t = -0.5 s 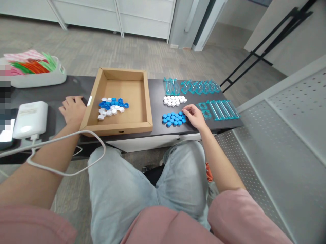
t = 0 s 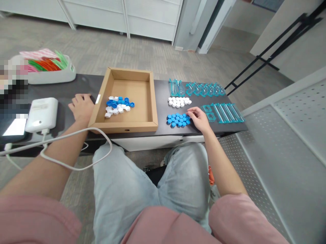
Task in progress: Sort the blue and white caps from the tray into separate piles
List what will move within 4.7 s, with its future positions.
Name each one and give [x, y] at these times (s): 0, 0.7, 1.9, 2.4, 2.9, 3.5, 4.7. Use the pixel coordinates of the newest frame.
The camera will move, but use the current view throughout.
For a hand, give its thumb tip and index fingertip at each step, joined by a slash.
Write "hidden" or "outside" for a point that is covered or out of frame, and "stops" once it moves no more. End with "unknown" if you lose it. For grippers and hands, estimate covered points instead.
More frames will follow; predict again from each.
blue cap: [132, 104] [134, 102] [192, 121] stops
white cap: [128, 108] [128, 108] [128, 108] [128, 108] [128, 108] [146, 97] [189, 102]
left hand: [90, 99]/[89, 97] [97, 101]/[94, 95] [91, 99]/[90, 97] [90, 98]/[90, 97] [95, 99]/[91, 96] [95, 100]/[92, 97] [91, 99]/[90, 97]
right hand: [187, 111]/[188, 111] [133, 106]/[132, 103] [191, 120]/[194, 120] [193, 120]/[195, 119] [138, 110]/[138, 107] [146, 98]/[142, 99] [187, 107]/[193, 105]

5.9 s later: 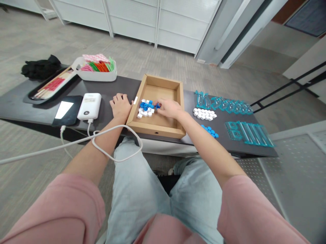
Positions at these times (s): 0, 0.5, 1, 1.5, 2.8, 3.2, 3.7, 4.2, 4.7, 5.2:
blue cap: [157, 106] [225, 124] [215, 139] [214, 138] [215, 139] [215, 139] [215, 139] [215, 139] [215, 139] hidden
blue cap: [157, 104] [157, 104] [157, 104] [157, 104] [224, 125] [216, 128] [216, 130] [214, 129] [213, 130] hidden
left hand: [131, 101]/[128, 96] [127, 99]/[125, 96] [124, 99]/[123, 97] [126, 98]/[124, 96] [126, 98]/[125, 97] [125, 99]/[123, 97] stops
right hand: [159, 109]/[154, 106] [220, 125]/[225, 124] [214, 142]/[219, 139] [215, 136]/[218, 134] [219, 124]/[224, 123] [215, 127]/[220, 129] [216, 127]/[219, 129] [214, 128]/[217, 127] [217, 127]/[216, 126] [196, 139]/[201, 123]

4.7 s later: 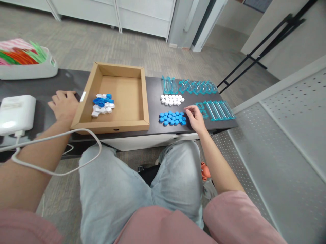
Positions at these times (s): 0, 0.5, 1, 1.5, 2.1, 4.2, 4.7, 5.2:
pile of blue caps: [173, 119] [170, 118] [165, 119] [161, 119] [162, 116] hidden [164, 116] [164, 116]
white cap: [95, 114] [95, 114] [95, 114] [95, 114] [95, 114] [95, 114] [99, 113] [140, 94]
left hand: [76, 96]/[74, 94] [73, 98]/[73, 95] [74, 98]/[73, 95] [75, 97]/[73, 95] [75, 97]/[74, 94] [82, 97]/[78, 94] [83, 99]/[80, 94] [80, 98]/[77, 94]
right hand: [184, 111]/[185, 109] [166, 126]/[169, 110] [159, 126]/[162, 111] [155, 126]/[158, 111] [158, 119]/[161, 106] [76, 110]/[71, 111] [101, 113]/[98, 113] [138, 96]/[143, 94]

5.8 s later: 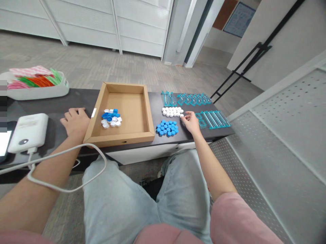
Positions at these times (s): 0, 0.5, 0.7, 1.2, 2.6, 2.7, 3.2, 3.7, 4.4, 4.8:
white cap: [120, 119] [120, 119] [120, 119] [120, 119] [187, 117] [187, 117] [184, 114] stops
white cap: [118, 123] [118, 123] [118, 123] [118, 123] [118, 123] [118, 123] [118, 123] [118, 123] [118, 124] [170, 108]
left hand: [84, 113]/[83, 111] [84, 113]/[83, 110] [85, 113]/[83, 111] [89, 114]/[86, 110] [81, 113]/[81, 111] [82, 113]/[81, 111] [84, 113]/[81, 111] [86, 113]/[83, 110] [92, 114]/[86, 110] [83, 113]/[85, 111]
right hand: [180, 117]/[185, 114] [182, 117]/[184, 114] [182, 115]/[184, 113] [122, 119]/[118, 118] [185, 119]/[185, 115] [185, 119]/[185, 116] [184, 120]/[183, 114] [183, 119]/[184, 112] [119, 124]/[117, 124] [169, 110]/[170, 107]

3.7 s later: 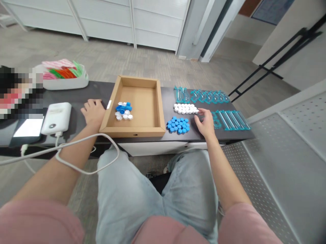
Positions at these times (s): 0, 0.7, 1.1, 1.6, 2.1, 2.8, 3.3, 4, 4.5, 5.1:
white cap: [130, 117] [130, 117] [183, 104] [193, 115] [192, 114] [192, 114] hidden hidden hidden hidden
white cap: [125, 117] [125, 117] [125, 117] [125, 117] [125, 117] [128, 116] [198, 113] stops
right hand: [195, 117]/[197, 110] [131, 118]/[129, 117] [181, 106]/[183, 104] [193, 120]/[195, 116] [194, 117]/[195, 117] [127, 117]/[125, 116] [197, 115]/[198, 112] [195, 120]/[195, 119] [196, 119]/[197, 118] [132, 112]/[129, 108]

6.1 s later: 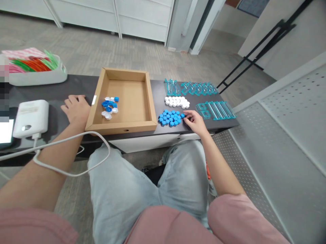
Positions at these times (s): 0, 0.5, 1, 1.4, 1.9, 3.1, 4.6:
white cap: [107, 99] [107, 99] [107, 99] [109, 99] [187, 97] [188, 103] [188, 103]
white cap: hidden hidden hidden hidden [115, 110] [115, 110] [195, 96]
left hand: [85, 100]/[84, 98] [85, 99]/[83, 98] [92, 102]/[87, 97] [91, 101]/[87, 98] [84, 100]/[85, 98] stops
right hand: [184, 119]/[183, 113] [184, 117]/[185, 112] [120, 107]/[119, 105] [111, 106]/[107, 103] [185, 98]/[190, 98] [186, 120]/[188, 115] [193, 96]/[197, 96]

